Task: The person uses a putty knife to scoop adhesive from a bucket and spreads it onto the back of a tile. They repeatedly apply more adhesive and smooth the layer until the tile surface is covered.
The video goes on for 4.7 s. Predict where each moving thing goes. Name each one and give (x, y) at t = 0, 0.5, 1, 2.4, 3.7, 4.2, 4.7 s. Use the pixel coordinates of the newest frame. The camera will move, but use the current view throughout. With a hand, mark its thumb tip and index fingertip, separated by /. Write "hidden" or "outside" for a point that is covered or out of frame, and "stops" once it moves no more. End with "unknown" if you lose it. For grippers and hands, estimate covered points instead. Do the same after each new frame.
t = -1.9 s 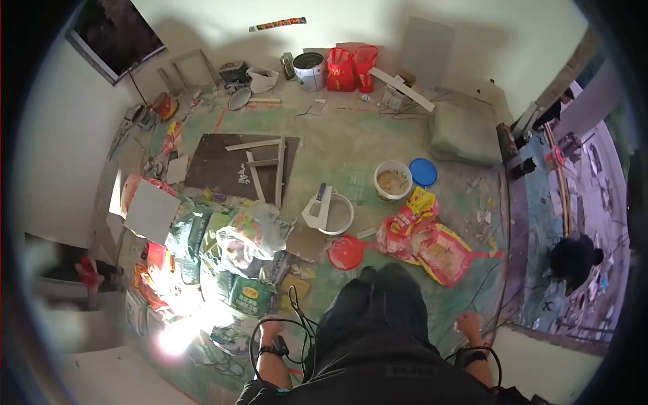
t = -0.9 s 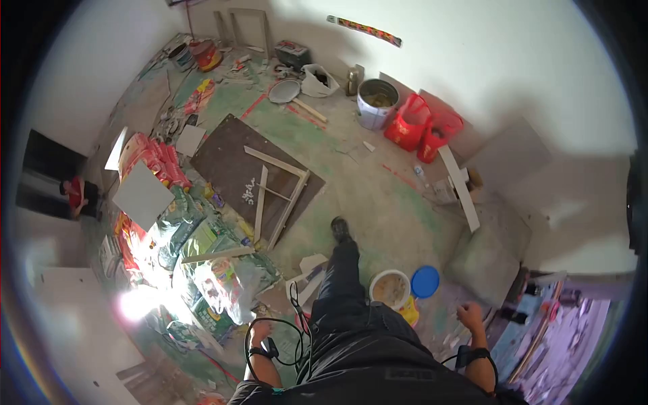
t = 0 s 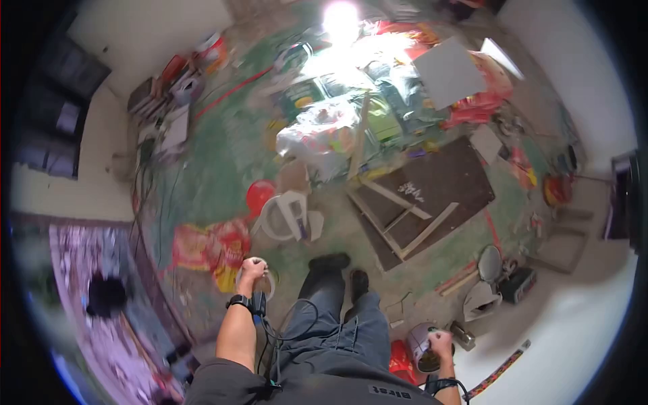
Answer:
white cut tile piece: (294, 211) (294, 211) (298, 208) (245, 337) stops
putty knife with blue handle: (299, 218) (299, 218) (300, 212) (248, 286) (259, 285) stops
left hand: (264, 263)/(266, 263) (290, 254)/(291, 255) (298, 235)/(299, 232) (253, 342)/(246, 339) (249, 341)/(245, 338) stops
right hand: (431, 335)/(429, 340) (324, 238)/(330, 242) (301, 228)/(305, 227) (246, 286)/(244, 285) (257, 285)/(257, 284) stops

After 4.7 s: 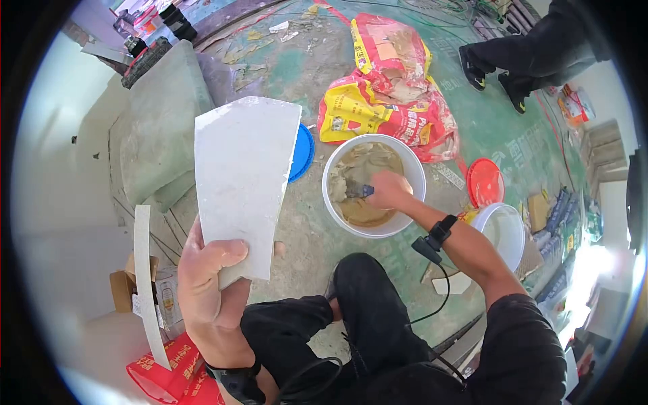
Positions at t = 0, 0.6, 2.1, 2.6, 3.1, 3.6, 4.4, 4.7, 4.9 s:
white cut tile piece: (244, 182) (263, 177) (472, 236) (506, 278) (513, 326) (515, 362) (528, 304) (519, 312) (517, 320)
putty knife with blue handle: (360, 189) (418, 166) (500, 244) (509, 306) (505, 363) (522, 379) (505, 360) (514, 343) (530, 337)
left hand: (240, 243)/(240, 194) (286, 238)/(269, 195) (466, 297)/(461, 245) (489, 322)/(490, 290) (495, 352)/(499, 331) (498, 382)/(504, 364) (504, 340)/(510, 317) (494, 354)/(498, 326) (494, 361)/(497, 334)
right hand: (376, 197)/(380, 192) (432, 192)/(435, 193) (498, 294)/(511, 260) (494, 346)/(516, 319) (486, 387)/(507, 371) (521, 387)/(509, 391) (505, 372)/(490, 379) (512, 356)/(498, 361) (525, 352)/(515, 348)

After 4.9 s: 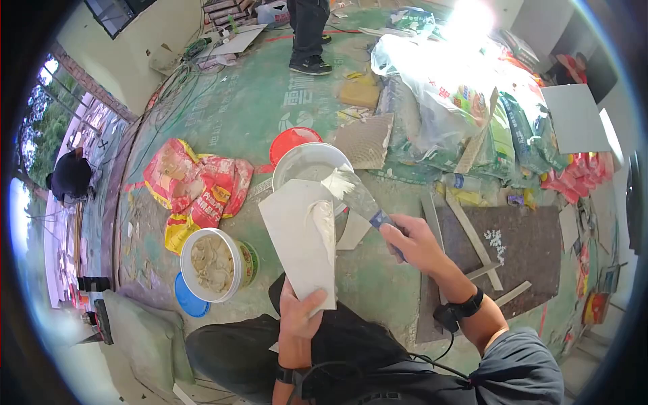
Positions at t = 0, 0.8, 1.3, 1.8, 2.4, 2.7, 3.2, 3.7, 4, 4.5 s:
white cut tile piece: (303, 238) (301, 242) (286, 236) (294, 236) (279, 226) (283, 231) (259, 218) (269, 217) (253, 213) (255, 208)
putty knife with blue handle: (371, 211) (350, 251) (354, 229) (357, 249) (348, 214) (347, 234) (356, 263) (350, 198) (345, 258) (340, 267)
left hand: (324, 288)/(310, 263) (306, 283)/(309, 263) (291, 279)/(294, 255) (296, 283)/(298, 260) (281, 284)/(283, 254) (285, 289)/(288, 260) (284, 270)/(269, 241) (307, 274)/(283, 242) (300, 264)/(275, 237) (312, 267)/(285, 243)
right hand: (383, 228)/(380, 233) (386, 273)/(367, 252) (374, 258)/(370, 252) (378, 255)/(372, 275) (366, 236)/(348, 247) (373, 247)/(360, 264) (375, 288)/(371, 262) (372, 230)/(365, 221) (375, 268)/(366, 284) (365, 280)/(357, 293)

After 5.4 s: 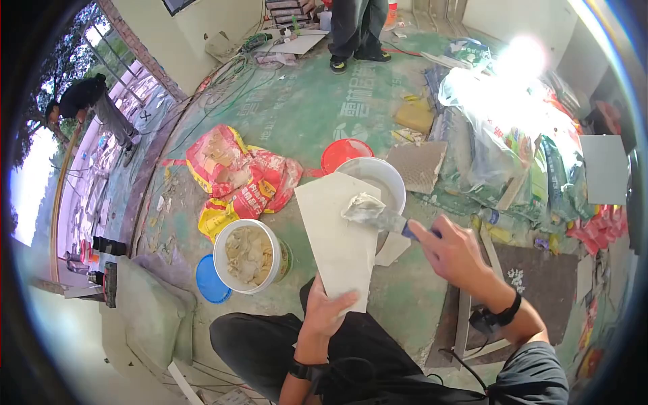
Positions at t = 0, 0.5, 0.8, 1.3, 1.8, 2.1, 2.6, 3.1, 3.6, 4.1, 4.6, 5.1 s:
white cut tile piece: (339, 235) (343, 235) (329, 230) (326, 230) (233, 197) (236, 201) (226, 204) (233, 207) (235, 208) (276, 197) (288, 200) (292, 199)
putty knife with blue handle: (389, 221) (399, 256) (413, 258) (393, 249) (415, 195) (369, 192) (351, 205) (353, 197) (358, 193) (390, 166) (395, 176) (403, 163)
left hand: (357, 292)/(342, 262) (351, 280)/(350, 260) (340, 277)/(338, 256) (330, 278)/(330, 251) (236, 239)/(237, 218) (234, 237)/(233, 219) (225, 235)/(227, 221) (232, 241)/(232, 222) (237, 242)/(236, 222) (281, 233)/(279, 217) (295, 232)/(291, 213) (300, 230)/(298, 212)
right hand: (428, 246)/(415, 225) (429, 285)/(416, 261) (432, 280)/(426, 257) (415, 260)/(408, 276) (427, 206)/(434, 207) (384, 196)/(389, 193) (355, 205)/(366, 212) (358, 200)/(369, 201) (364, 196)/(370, 206) (398, 175)/(404, 187) (405, 179)/(407, 193) (414, 164)/(411, 181)

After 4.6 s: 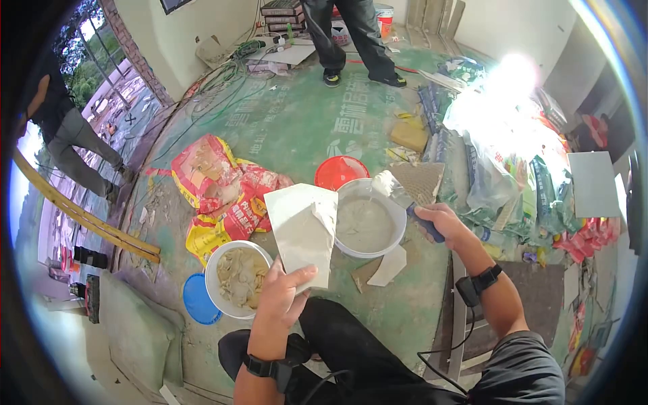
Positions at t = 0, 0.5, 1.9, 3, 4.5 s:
white cut tile piece: (303, 232) (307, 231) (344, 213) (288, 202) (287, 206)
putty knife with blue handle: (407, 204) (419, 194) (398, 208) (381, 228) (402, 209)
left hand: (313, 268)/(304, 245) (318, 266)/(311, 244) (345, 258)/(347, 234) (300, 243)/(297, 219) (316, 246)/(301, 220)
right hand: (417, 208)/(418, 221) (431, 195)/(426, 212) (428, 238)/(413, 211) (407, 268)/(398, 242) (427, 223)/(410, 223)

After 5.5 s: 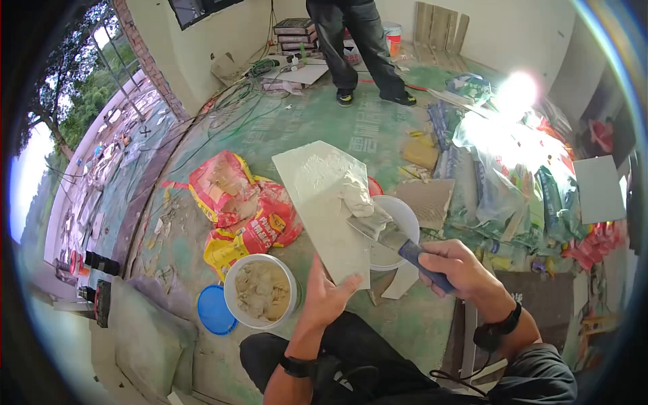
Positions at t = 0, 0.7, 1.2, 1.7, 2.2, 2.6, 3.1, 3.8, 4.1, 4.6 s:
white cut tile piece: (327, 208) (350, 224) (360, 229) (372, 244) (437, 277) (471, 286) (480, 287) (484, 292) (484, 291) (476, 281)
putty knife with blue handle: (400, 243) (394, 213) (406, 207) (458, 232) (509, 272) (538, 276) (547, 282) (538, 287) (541, 278) (533, 279)
left hand: (359, 275)/(340, 245) (363, 280)/(348, 247) (367, 283)/(355, 250) (357, 310)/(363, 277) (428, 320)/(420, 292) (459, 328)/(456, 299) (468, 328)/(463, 300) (474, 327)/(468, 300) (474, 324)/(467, 300) (466, 308)/(463, 293)
right hand: (422, 257)/(422, 274) (411, 221)/(410, 207) (416, 215)/(415, 206) (450, 237)/(457, 231) (503, 280)/(508, 279) (534, 279)/(535, 277) (544, 280)/(543, 279) (543, 281)/(541, 279) (545, 271)/(543, 274) (536, 284)/(539, 275)

